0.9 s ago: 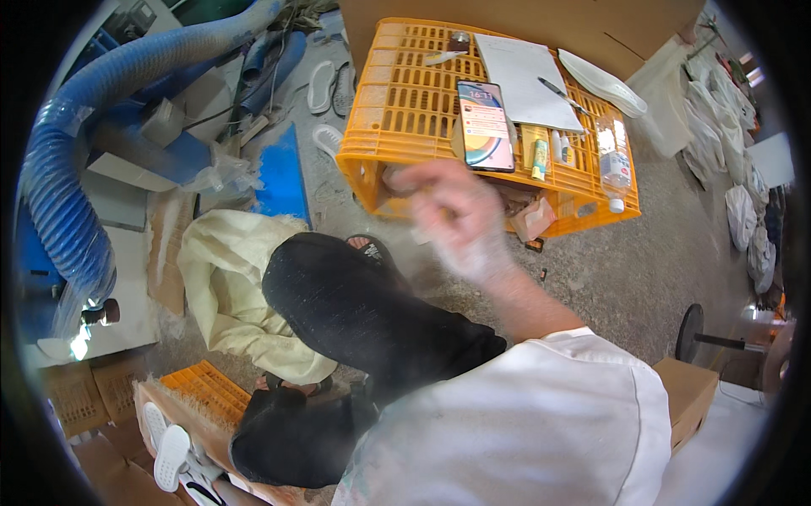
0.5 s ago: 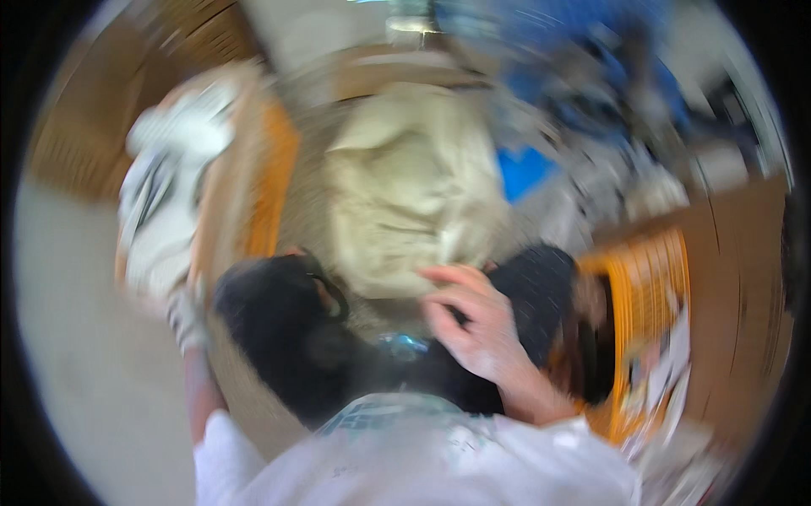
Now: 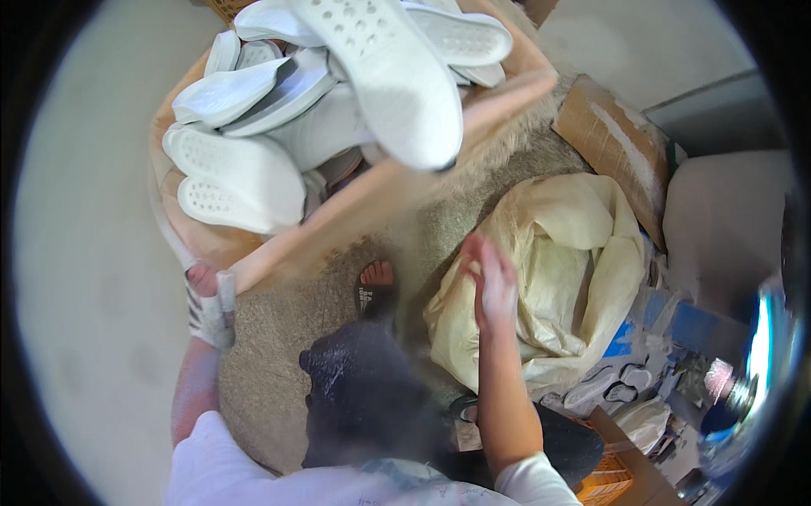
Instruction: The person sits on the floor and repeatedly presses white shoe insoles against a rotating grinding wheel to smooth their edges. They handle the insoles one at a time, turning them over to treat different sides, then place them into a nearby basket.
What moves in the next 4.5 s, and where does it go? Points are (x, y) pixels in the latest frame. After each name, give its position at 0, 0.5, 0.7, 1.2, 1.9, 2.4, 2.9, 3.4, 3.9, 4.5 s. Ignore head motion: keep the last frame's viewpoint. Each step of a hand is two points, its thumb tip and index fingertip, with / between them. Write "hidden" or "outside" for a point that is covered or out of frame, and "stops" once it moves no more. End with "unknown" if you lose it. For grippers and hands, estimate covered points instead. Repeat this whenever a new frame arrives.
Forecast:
frayed woven sack filled with white soles: (336, 126) (325, 144) (327, 138) (312, 125) (201, 72) hidden (118, 491) (290, 410) (318, 406) (258, 411)
empty cream woven sack: (551, 278) (551, 278) (551, 278) (551, 278) (551, 278) (551, 278) (551, 278) (551, 278) (551, 278) (625, 270)
left hand: (230, 287)/(222, 285) (215, 267)/(202, 256) (205, 260)/(207, 264) (159, 245)/(179, 235) (42, 292)/(49, 294) unknown
right hand: (493, 247)/(481, 238) (558, 154)/(544, 163) (585, 134)/(580, 143) (564, 44)/(556, 53) unknown

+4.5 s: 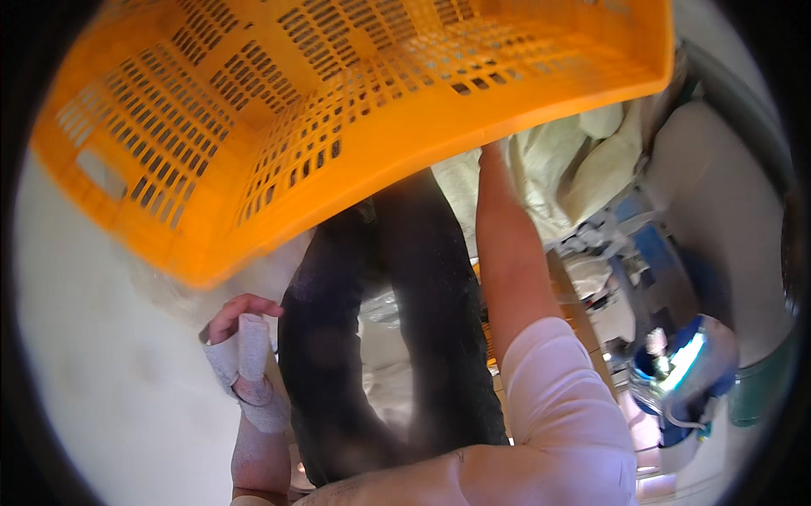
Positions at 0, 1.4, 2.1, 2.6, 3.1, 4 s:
empty cream woven sack: (558, 171) hidden hidden hidden hidden (276, 0)
right hand: (474, 124)/(477, 133) (509, 262)/(533, 171) unknown

